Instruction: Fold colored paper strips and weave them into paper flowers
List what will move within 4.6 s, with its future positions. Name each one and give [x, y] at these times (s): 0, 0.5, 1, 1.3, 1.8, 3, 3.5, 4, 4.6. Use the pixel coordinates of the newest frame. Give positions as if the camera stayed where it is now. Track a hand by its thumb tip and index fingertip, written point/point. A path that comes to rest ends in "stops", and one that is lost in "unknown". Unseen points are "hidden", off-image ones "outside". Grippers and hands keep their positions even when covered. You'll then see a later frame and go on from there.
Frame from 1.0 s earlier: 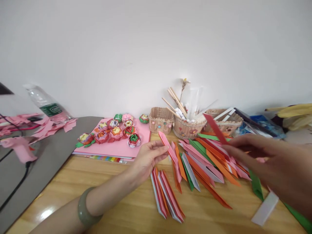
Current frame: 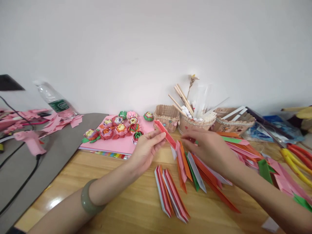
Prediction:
pink and orange folded paper strip bundle: [165, 135] [163, 133] [167, 136] [166, 135] [166, 136] [185, 171] [184, 182] [188, 181] [189, 185]
white folded paper strip: [174, 151] [172, 129] [168, 133] [167, 132] [166, 134] [184, 167] [184, 180] [187, 179] hidden
stack of white, red and pink folded strips: [176, 195] [176, 195] [176, 195] [176, 195] [176, 195] [176, 195] [176, 195] [181, 196] [191, 194]
left hand: [167, 135]/[166, 132] [163, 131]/[162, 129] [170, 137]/[169, 135] [171, 138]/[170, 135] [171, 138]/[169, 134] [182, 181]/[183, 178] [171, 189]/[178, 191] [174, 183]/[176, 186] [177, 193]/[176, 191]
right hand: [184, 140]/[180, 142] [177, 133]/[177, 138] [174, 144]/[171, 141] [175, 145]/[170, 140] [177, 143]/[172, 138] [200, 184]/[195, 191] [199, 190]/[195, 201] [202, 189]/[198, 197] [200, 188]/[196, 196]

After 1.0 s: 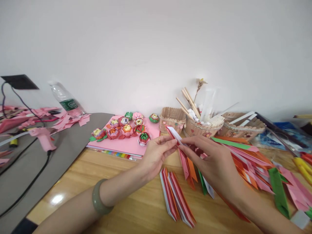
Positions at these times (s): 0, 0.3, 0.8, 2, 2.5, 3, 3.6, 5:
pink and orange folded paper strip bundle: [175, 138] [174, 138] [174, 139] [192, 174] [191, 186] [194, 185] [195, 190] [189, 186]
white folded paper strip: [176, 136] [174, 135] [174, 137] [191, 171] [190, 184] [194, 184] hidden hidden
stack of white, red and pink folded strips: [182, 199] [182, 199] [182, 199] [182, 199] [182, 199] [186, 201] [197, 199] [190, 191]
left hand: [178, 140]/[177, 138] [179, 141]/[178, 138] [179, 141]/[176, 137] [189, 185]/[190, 181] [177, 192]/[184, 195] [180, 187]/[182, 189] [183, 196]/[182, 194] [185, 188]/[188, 183]
right hand: [182, 147]/[179, 144] [183, 148]/[177, 143] [185, 146]/[179, 141] [208, 189]/[202, 196] [206, 196]/[202, 206] [209, 194]/[204, 203] [206, 193]/[202, 201] [220, 211]/[200, 201]

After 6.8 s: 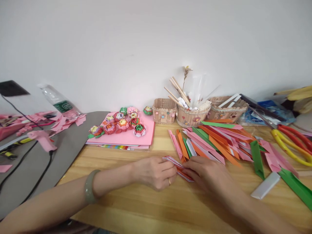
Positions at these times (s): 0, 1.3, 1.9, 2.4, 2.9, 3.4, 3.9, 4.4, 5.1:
pink and orange folded paper strip bundle: [178, 168] [183, 167] [182, 168] [177, 167] [177, 167] [178, 168] [182, 172] [196, 144] [205, 141]
left hand: [173, 177]/[173, 174] [175, 167]/[182, 162] [176, 173]/[183, 162] [172, 175]/[176, 154] [171, 169]/[173, 162] [171, 172]/[174, 164] [174, 172]/[175, 169] [190, 151]/[184, 135] [200, 132]/[202, 142]

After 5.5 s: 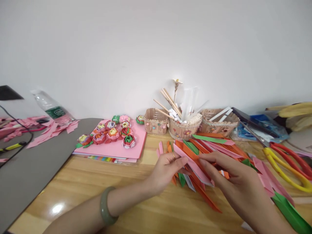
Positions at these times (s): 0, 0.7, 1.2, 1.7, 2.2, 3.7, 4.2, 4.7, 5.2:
pink and orange folded paper strip bundle: [192, 163] [188, 164] [187, 160] [187, 163] [184, 164] [191, 166] [195, 172] [189, 187] [188, 194]
left hand: [189, 158]/[192, 165] [190, 159]/[192, 171] [193, 162]/[194, 159] [197, 165]/[195, 165] [191, 160]/[190, 166] [193, 167]/[194, 167] [202, 173]/[201, 192] [200, 172]/[202, 199] [196, 173]/[199, 199]
right hand: [203, 161]/[196, 160] [198, 178]/[188, 167] [203, 173]/[190, 166] [193, 175]/[186, 170] [192, 178]/[186, 167] [199, 178]/[193, 154] [199, 174]/[194, 149] [198, 169]/[192, 157] [196, 173]/[192, 173]

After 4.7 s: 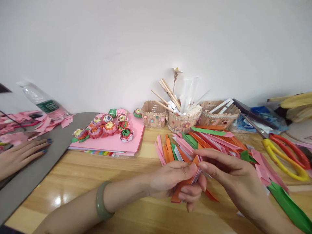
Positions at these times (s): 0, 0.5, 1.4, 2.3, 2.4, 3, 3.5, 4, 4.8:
pink and orange folded paper strip bundle: [188, 179] [187, 186] [180, 169] [190, 163] [190, 163] [192, 165] [192, 164] [194, 166] [199, 173]
left hand: [200, 164]/[202, 191] [196, 165]/[198, 191] [177, 143]/[191, 168] [189, 165]/[196, 181] [205, 184]/[197, 179] [206, 176]/[194, 183] [204, 171]/[191, 192] [207, 174]/[193, 200] [216, 193]/[203, 198]
right hand: [197, 161]/[191, 149] [196, 165]/[192, 165] [181, 184]/[181, 152] [203, 170]/[201, 169] [202, 170]/[201, 171] [203, 169]/[203, 181] [204, 169]/[203, 180] [204, 169]/[206, 181] [199, 172]/[188, 154]

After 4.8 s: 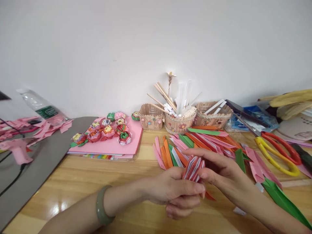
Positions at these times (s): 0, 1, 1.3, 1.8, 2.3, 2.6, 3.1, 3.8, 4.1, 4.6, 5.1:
pink and orange folded paper strip bundle: [193, 171] [191, 176] [196, 171] [198, 170] [192, 165] [187, 157] [189, 156] [195, 162] [193, 164] [212, 170] [221, 161]
left hand: [207, 189]/[197, 195] [206, 189]/[213, 194] [206, 187]/[206, 193] [204, 177]/[202, 188] [182, 168]/[179, 171] [193, 168]/[188, 154] [193, 160]/[192, 154] [183, 163]/[191, 153] [196, 170]/[190, 158] [215, 170]/[205, 187] [216, 160]/[210, 178]
right hand: [193, 169]/[183, 154] [195, 156]/[196, 166] [197, 163]/[196, 166] [196, 163]/[203, 171] [197, 167]/[185, 153] [207, 164]/[194, 163] [208, 164]/[198, 167] [202, 166]/[199, 176] [210, 169]/[199, 172] [224, 175]/[216, 182] [233, 164]/[230, 152]

